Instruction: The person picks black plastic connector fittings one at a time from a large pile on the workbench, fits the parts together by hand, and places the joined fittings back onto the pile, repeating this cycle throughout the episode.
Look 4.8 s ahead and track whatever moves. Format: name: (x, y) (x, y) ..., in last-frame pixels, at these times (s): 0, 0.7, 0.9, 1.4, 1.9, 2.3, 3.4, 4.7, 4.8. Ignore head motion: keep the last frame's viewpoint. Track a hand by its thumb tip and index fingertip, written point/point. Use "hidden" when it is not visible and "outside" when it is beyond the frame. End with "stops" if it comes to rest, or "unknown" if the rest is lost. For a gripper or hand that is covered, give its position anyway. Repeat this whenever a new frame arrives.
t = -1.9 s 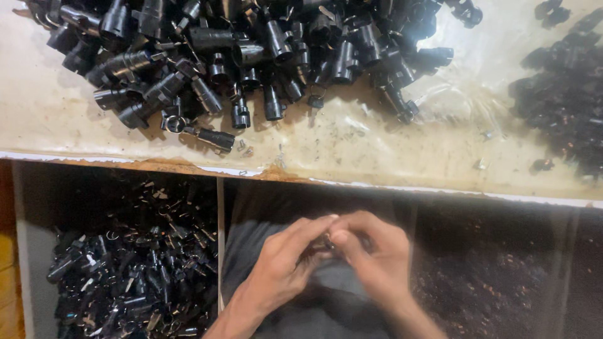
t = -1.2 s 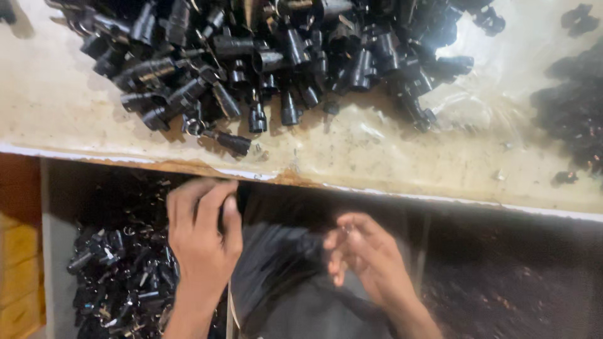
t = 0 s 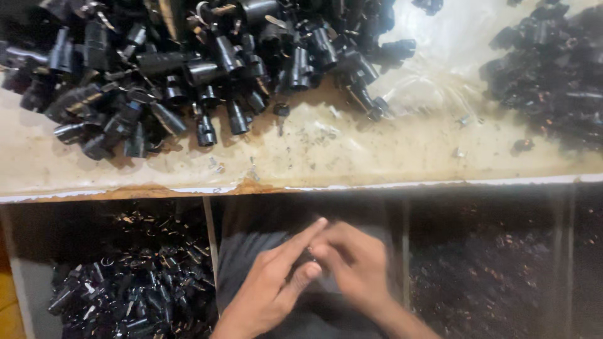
black lock barrel with keys: hidden hidden hidden (339, 86) (390, 242) (326, 238) (328, 235) (273, 243) (304, 263)
left hand: (319, 268)/(318, 221) (260, 231)/(257, 212) (412, 126)/(427, 76) (348, 124)/(349, 98) (392, 246)/(407, 219) (333, 251)/(343, 231) (335, 244)/(342, 225) (280, 249)/(282, 225) (309, 270)/(310, 224)
right hand: (317, 249)/(318, 248) (414, 222)/(424, 222) (395, 236)/(407, 237) (398, 242)/(398, 239) (388, 234)/(388, 235) (390, 226)/(385, 230) (439, 212)/(434, 198) (335, 253)/(328, 244) (326, 261)/(324, 250)

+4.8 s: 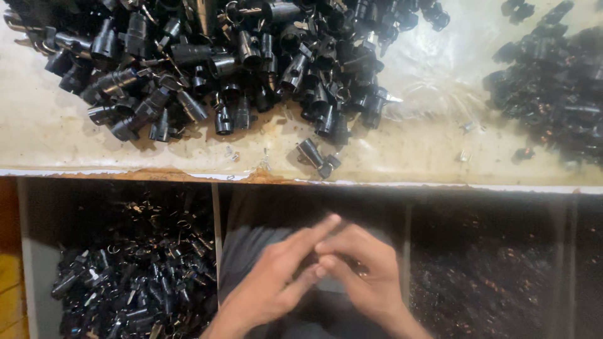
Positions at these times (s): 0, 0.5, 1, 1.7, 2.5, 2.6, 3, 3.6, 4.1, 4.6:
black lock barrel with keys: (309, 258) (309, 245) (212, 228) (314, 242) (306, 242) (300, 235) (277, 232) hidden hidden hidden
black lock barrel with keys: (312, 153) (312, 153) (312, 153) (312, 153) (312, 153) (312, 153) (312, 153) (314, 145) (333, 160) (341, 219)
handful of small black switch inserts: (349, 263) (343, 249) (346, 242) (347, 261) (343, 267) (338, 264) (316, 244) (357, 229) (380, 241) (390, 245)
left hand: (313, 264)/(317, 220) (315, 252)/(314, 219) (213, 219)/(221, 226) (301, 226)/(314, 239) (294, 222)/(307, 233) (288, 219)/(301, 227) (265, 218)/(278, 225) (328, 158)/(302, 141) (325, 186)/(338, 167) (356, 238)/(351, 206)
right hand: (330, 257)/(329, 247) (327, 233)/(321, 233) (334, 249)/(335, 225) (324, 252)/(333, 249) (321, 242)/(329, 244) (316, 235)/(323, 235) (296, 237)/(295, 238) (363, 226)/(355, 206) (390, 215)/(374, 203) (411, 230)/(388, 221)

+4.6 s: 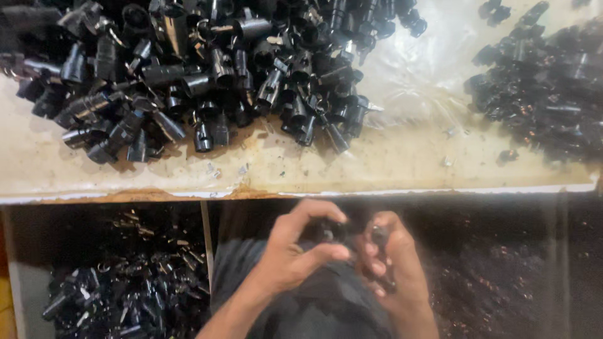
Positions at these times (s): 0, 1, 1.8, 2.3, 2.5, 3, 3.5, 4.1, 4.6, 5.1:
black lock barrel with keys: (336, 138) (336, 138) (346, 155) (324, 252) (323, 251) (311, 257) hidden hidden hidden hidden
black lock barrel with keys: (204, 137) (204, 137) (204, 137) (204, 137) (204, 137) (204, 137) (204, 137) (192, 141) (328, 250) (292, 253)
handful of small black switch inserts: (380, 252) (344, 268) (375, 249) (363, 263) (361, 261) (345, 257) (335, 260) (351, 255) (356, 269) (340, 271)
left hand: (343, 249)/(337, 216) (206, 235)/(203, 231) (340, 174)/(341, 149) (324, 262)/(338, 220) (326, 263)/(334, 216) (318, 266)/(321, 220) (249, 240)/(255, 243) (209, 145)/(185, 135) (324, 266)/(325, 230) (287, 253)/(289, 244)
right hand: (400, 237)/(376, 228) (341, 232)/(325, 228) (364, 248)/(370, 225) (342, 261)/(346, 245) (336, 250)/(337, 244) (323, 250)/(324, 249) (336, 230)/(322, 223) (354, 250)/(344, 226) (347, 260)/(351, 249) (342, 230)/(326, 233)

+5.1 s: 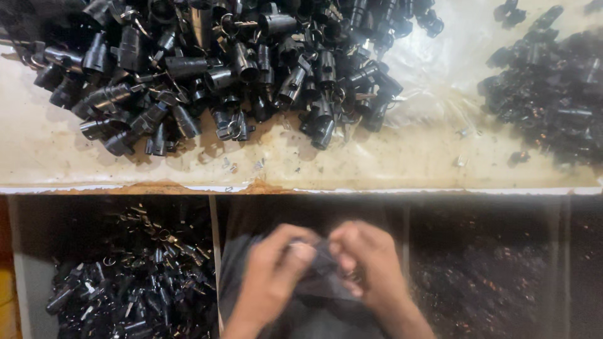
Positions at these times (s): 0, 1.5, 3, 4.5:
black lock barrel with keys: (322, 135) (326, 246) hidden hidden
black lock barrel with keys: (309, 124) (309, 124) (289, 132) hidden
handful of small black switch inserts: (351, 268) (362, 254) (373, 253) (330, 271)
left hand: (297, 249)/(299, 241) (336, 262)/(336, 227) (306, 142)/(286, 125) (220, 231)/(221, 227)
right hand: (353, 228)/(336, 230) (365, 245)/(360, 240) (382, 239)/(363, 223) (330, 242)/(310, 232)

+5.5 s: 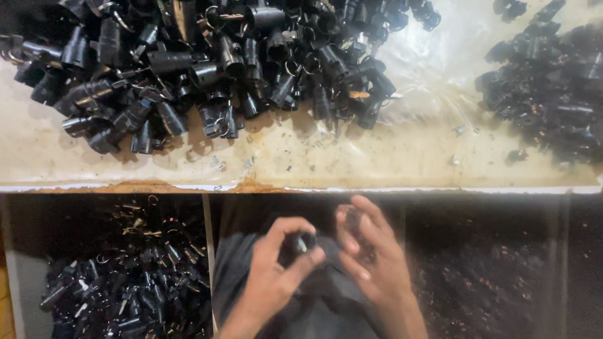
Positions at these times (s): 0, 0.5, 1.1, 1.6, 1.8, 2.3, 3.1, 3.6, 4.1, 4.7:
black lock barrel with keys: (300, 245) (320, 251) hidden hidden hidden hidden hidden hidden hidden hidden
black lock barrel with keys: (321, 104) (321, 104) (321, 104) (314, 102) (311, 102) (343, 243) hidden hidden hidden hidden
black lock barrel with keys: hidden hidden hidden hidden hidden hidden hidden hidden (322, 237) (308, 253)
handful of small black switch inserts: (358, 237) (360, 256) (347, 256) (370, 246) (359, 242) (363, 254) (345, 244) (371, 231) (370, 236) (370, 242)
left hand: (323, 257)/(314, 235) (324, 261)/(336, 217) (221, 221)/(221, 210) (298, 124)/(313, 116) (299, 117)/(323, 107) (344, 256)/(353, 216) (290, 226)/(292, 209) (339, 154)/(348, 126) (335, 251)/(332, 223) (337, 259)/(327, 245)
right hand: (368, 224)/(355, 199) (331, 252)/(332, 244) (347, 227)/(334, 219) (369, 228)/(360, 215) (358, 228)/(348, 212) (356, 250)/(364, 235) (347, 226)/(336, 216) (371, 237)/(368, 215) (426, 167)/(453, 149) (377, 252)/(376, 234)

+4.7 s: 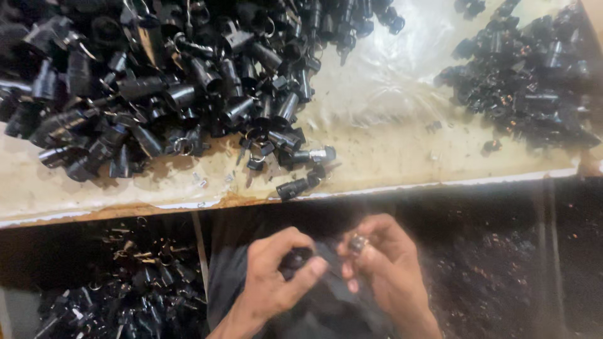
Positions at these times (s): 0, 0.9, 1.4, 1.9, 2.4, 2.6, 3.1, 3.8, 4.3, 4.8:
black lock barrel with keys: (293, 188) (293, 188) (298, 186) (285, 242) (292, 267) (314, 266) (314, 251) (310, 249) (305, 246) (300, 250)
handful of small black switch inserts: hidden hidden hidden hidden hidden hidden (410, 249) (341, 271) (346, 256) (446, 132)
left hand: (325, 263)/(315, 251) (267, 264)/(270, 252) (290, 207)/(281, 185) (292, 251)/(265, 224) (290, 282)/(280, 243) (304, 283)/(297, 244) (298, 256)/(309, 243) (326, 262)/(318, 239) (312, 259)/(308, 227) (310, 257)/(307, 230)
right hand: (364, 253)/(363, 235) (346, 253)/(340, 252) (390, 258)/(392, 242) (394, 260)/(392, 237) (388, 245)/(391, 248) (391, 242)/(390, 241) (419, 226)/(408, 215) (340, 245)/(334, 236) (342, 235)/(339, 226) (420, 128)/(433, 115)

